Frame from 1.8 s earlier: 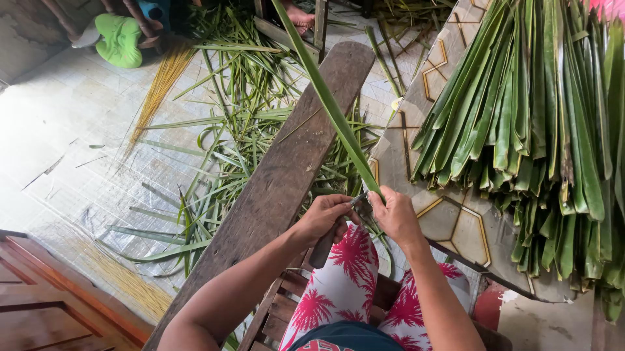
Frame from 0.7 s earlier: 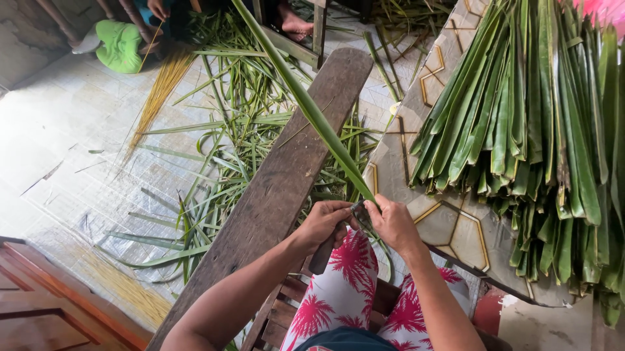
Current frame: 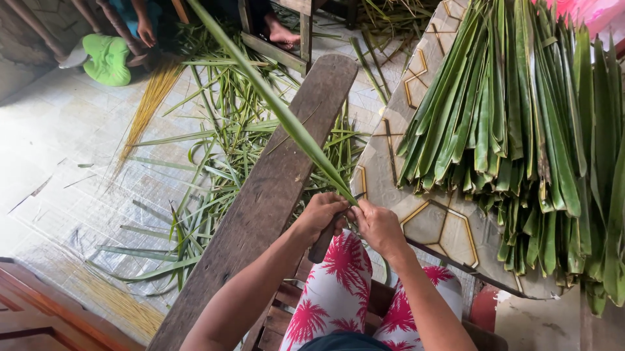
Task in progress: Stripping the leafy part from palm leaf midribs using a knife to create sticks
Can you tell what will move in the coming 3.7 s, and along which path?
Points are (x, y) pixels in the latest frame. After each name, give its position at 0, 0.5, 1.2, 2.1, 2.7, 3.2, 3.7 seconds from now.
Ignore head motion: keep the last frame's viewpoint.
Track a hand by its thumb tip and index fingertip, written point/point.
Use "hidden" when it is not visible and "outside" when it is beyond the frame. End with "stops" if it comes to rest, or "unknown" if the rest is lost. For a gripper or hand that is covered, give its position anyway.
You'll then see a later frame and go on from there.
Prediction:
knife with dark wooden handle: (329, 229) (328, 230) (323, 220) (323, 216) (313, 208) (313, 207) (304, 203)
palm leaf with thin midrib: (285, 115) (282, 122) (281, 121) (299, 128) (309, 140) (319, 150) (322, 164)
left hand: (347, 203)/(348, 202) (346, 205)/(348, 206) (340, 200)/(343, 198) (338, 197)/(341, 200) (327, 183)/(331, 185) (326, 182)/(333, 183) (317, 174)/(322, 173)
right hand: (352, 210)/(362, 217) (352, 213)/(360, 218) (346, 212)/(353, 218) (365, 238)/(370, 247) (382, 271)/(384, 265) (388, 287)/(390, 278) (402, 306)/(400, 297)

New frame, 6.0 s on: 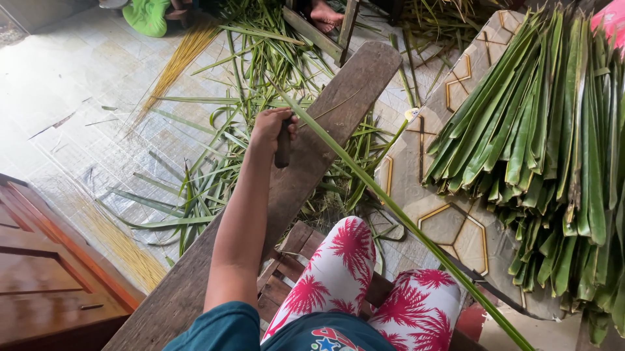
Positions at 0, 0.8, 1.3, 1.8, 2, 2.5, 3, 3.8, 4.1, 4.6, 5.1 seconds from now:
knife with dark wooden handle: (284, 138) (228, 126) (348, 160) (375, 188) (375, 186) (370, 191) (361, 174) (294, 130) (285, 127) (315, 147) (325, 161)
palm leaf with thin midrib: hidden hidden (405, 166) (429, 116) (427, 119) (392, 104) (507, 142) (542, 156) (411, 126) (362, 217) (371, 234)
green leaf blade strip: hidden hidden (385, 179) (349, 141) (348, 138) (348, 136) (335, 131) (288, 114) hidden hidden hidden
left hand: (290, 111)/(291, 108) (219, 105)/(219, 99) (372, 131)/(375, 133) (404, 176)/(396, 166) (393, 176)/(399, 168) (389, 186)/(396, 177) (375, 168)/(380, 159) (292, 104)/(295, 104) (284, 105)/(288, 104) (326, 114)/(333, 112) (336, 133)/(344, 134)

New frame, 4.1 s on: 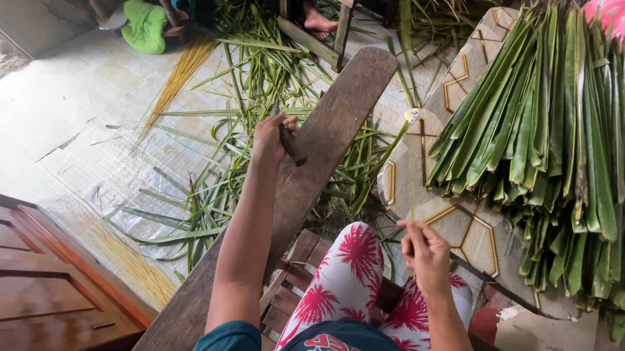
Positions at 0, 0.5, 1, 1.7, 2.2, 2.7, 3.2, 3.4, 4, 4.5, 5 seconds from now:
knife with dark wooden handle: (285, 136) (315, 153) (326, 167) (328, 189) (331, 176) (330, 172) (331, 166) (328, 165) (332, 173) (345, 186) (347, 186)
palm leaf with thin midrib: (410, 127) (367, 221) (377, 236) (361, 155) (358, 121) (366, 117) (365, 112) (366, 110) (360, 114) (352, 126) (351, 130)
left hand: (282, 114)/(287, 112) (325, 120)/(332, 118) (336, 138)/(343, 138) (355, 169)/(350, 179) (341, 150)/(344, 153) (349, 161)/(345, 163) (351, 150)/(347, 155) (347, 150)/(344, 154) (347, 147)/(352, 149) (363, 169)/(368, 160) (365, 172)/(368, 164)
right hand: (412, 230)/(400, 227) (423, 315)/(411, 310) (431, 331)/(424, 323) (369, 203)/(367, 202) (376, 168)/(375, 170) (381, 164)/(379, 168) (381, 165)/(379, 167) (381, 166)/(380, 167) (379, 166)/(378, 169) stops

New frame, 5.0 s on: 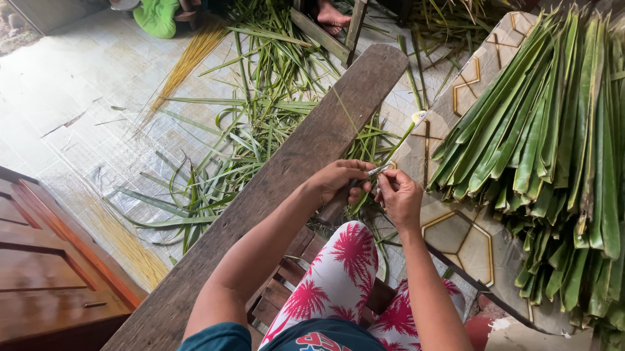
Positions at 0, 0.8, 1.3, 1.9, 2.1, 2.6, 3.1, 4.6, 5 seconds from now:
knife with dark wooden handle: (350, 189) (348, 190) (340, 181) (330, 171) (326, 165) (299, 147) (266, 133) (360, 198) (361, 198)
palm leaf with thin midrib: (357, 132) (356, 131) (355, 133) (349, 135) (346, 138) (332, 140) (322, 142) (364, 119) (363, 119)
left hand: (368, 175)/(372, 167) (368, 175)/(373, 169) (356, 161)/(361, 153) (343, 147)/(346, 138) (335, 141)/(338, 131) (303, 122)/(305, 110) (265, 106)/(265, 95) (375, 174)/(380, 166) (374, 172)/(379, 165)
right hand: (380, 175)/(378, 176) (377, 175)/(375, 178) (376, 175)/(374, 178) (372, 179)/(372, 179) (371, 180)/(371, 180) (370, 183)/(369, 183) (368, 184)/(368, 184) (385, 171)/(383, 176) (381, 173)/(379, 176)

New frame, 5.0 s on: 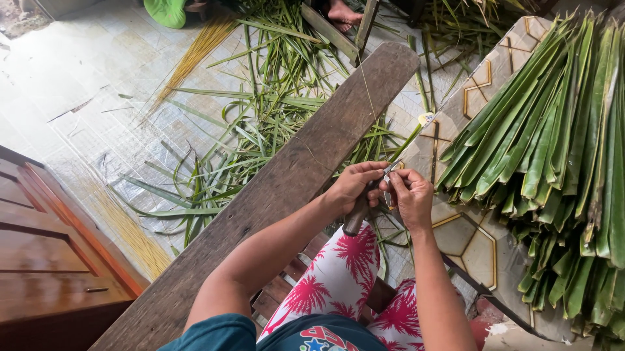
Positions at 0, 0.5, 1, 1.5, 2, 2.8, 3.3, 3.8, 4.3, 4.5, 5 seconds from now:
knife with dark wooden handle: (368, 197) (354, 186) (336, 163) (320, 146) (282, 128) (343, 175) (357, 190) (350, 184) (334, 164) (319, 152) (267, 124)
palm leaf with thin midrib: (375, 117) (367, 125) (358, 131) (347, 134) (337, 135) (374, 115) (369, 120) (366, 124) (359, 130) (352, 132) (338, 136)
left hand: (384, 172)/(389, 165) (376, 160)/(380, 157) (348, 135)/(354, 127) (322, 120)/(327, 110) (277, 98)/(280, 86) (361, 146)/(367, 139) (379, 172)/(386, 165) (373, 164)/(379, 158) (349, 139)/(354, 131) (329, 126)/(334, 116) (267, 93)/(270, 82)

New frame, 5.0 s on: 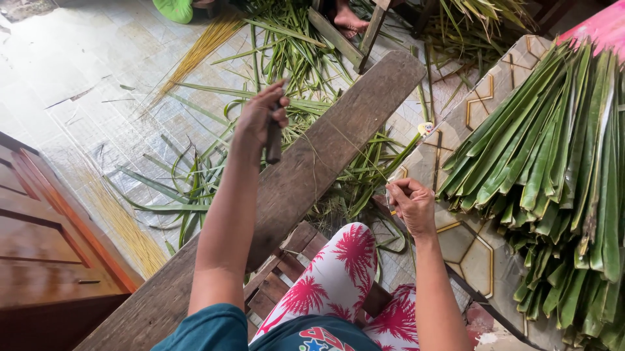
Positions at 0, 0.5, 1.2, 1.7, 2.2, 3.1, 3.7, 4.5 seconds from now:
knife with dark wooden handle: (275, 123) (302, 137) (359, 195) (357, 193) (347, 183) (303, 137) (257, 118) (337, 164)
palm leaf with thin midrib: (346, 138) (375, 127) (379, 129) (376, 130) (371, 132) (355, 135) (345, 137) (383, 112)
left hand: (278, 92)/(282, 82) (309, 98)/(314, 97) (386, 179)/(392, 174) (383, 175)/(389, 170) (373, 160)/(378, 154) (314, 108)/(318, 99) (261, 84)/(263, 74) (359, 137)/(365, 130)
right hand: (387, 185)/(389, 187) (392, 181)/(392, 182) (394, 179)/(396, 184) (392, 179)/(395, 181) (390, 180)/(393, 181) (386, 183)/(389, 185) (387, 183)/(390, 184) (395, 178)/(400, 180)

